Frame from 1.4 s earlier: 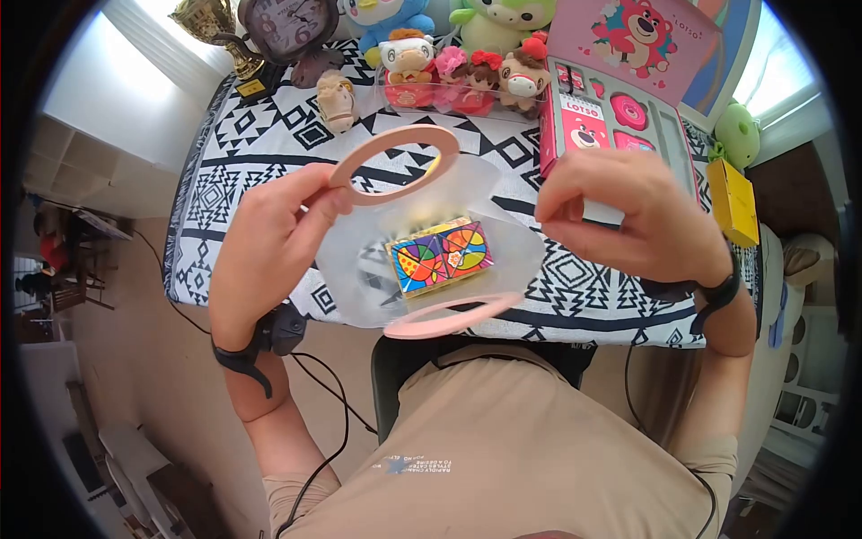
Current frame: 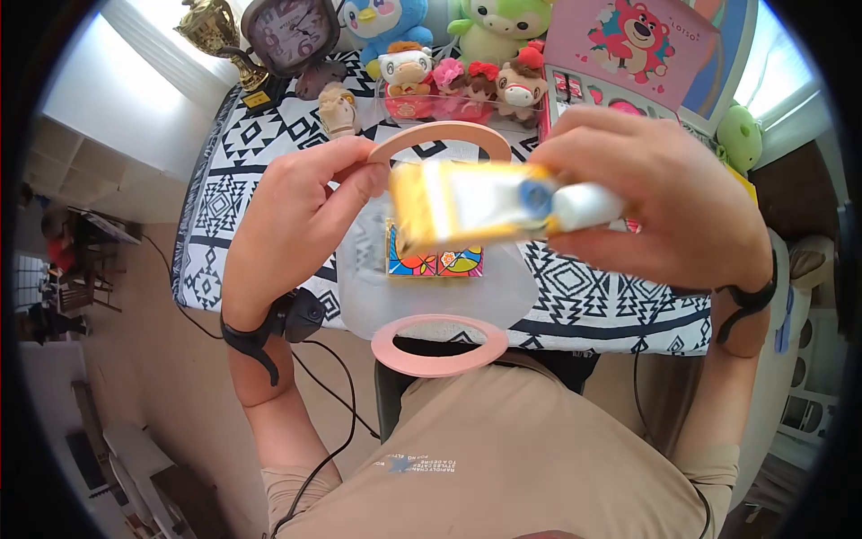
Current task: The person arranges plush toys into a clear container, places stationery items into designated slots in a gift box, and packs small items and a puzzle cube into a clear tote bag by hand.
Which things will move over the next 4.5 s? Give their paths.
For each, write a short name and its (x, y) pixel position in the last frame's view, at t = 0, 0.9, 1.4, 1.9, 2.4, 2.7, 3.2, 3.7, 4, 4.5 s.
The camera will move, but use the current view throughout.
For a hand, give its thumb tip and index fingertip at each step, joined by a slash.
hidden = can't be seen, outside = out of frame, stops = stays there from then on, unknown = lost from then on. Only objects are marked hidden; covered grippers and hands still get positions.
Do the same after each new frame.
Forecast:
clear tote bag with pink ring handles: (436, 269) (509, 303) (499, 245) stops
yellow stationery pack and glue bottle: (492, 202) (479, 287) (497, 274) stops
slim light pink stationery box: hidden (665, 232) (665, 232) (657, 230) (704, 165) (681, 152) (679, 154) (683, 152) (709, 156) (692, 159)
left hand: (374, 174)/(376, 165) (469, 205)/(471, 200) (444, 185)/(449, 186) (451, 178)/(450, 184) (386, 108)/(428, 119) (373, 118)/(407, 125) (383, 121)/(412, 133) stops
right hand: (568, 226)/(548, 168) (544, 286)/(534, 269) (679, 235)/(673, 208) (681, 244)/(676, 227) (706, 176)/(709, 160) (685, 159)/(689, 145) (683, 163)/(683, 155) (671, 148)/(679, 143) (700, 150)/(701, 144) (690, 145)/(692, 136)

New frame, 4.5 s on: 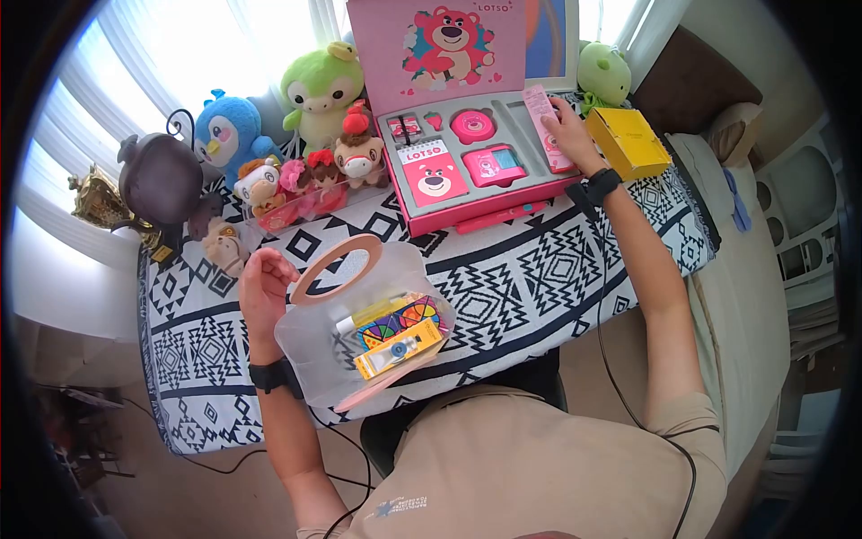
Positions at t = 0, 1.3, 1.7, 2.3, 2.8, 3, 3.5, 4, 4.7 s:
hot pink pen: (501, 217) (501, 217) (501, 217) (501, 217) (501, 217) (501, 217) (515, 206) (514, 134) (514, 133)
right hand: (543, 115)/(543, 105) (543, 125)/(545, 129) (544, 128)/(551, 134) (544, 134)/(544, 125) (549, 129)/(543, 116) (526, 211)/(515, 197) (521, 213)/(518, 200) (518, 135)/(522, 126) (508, 126)/(505, 119)

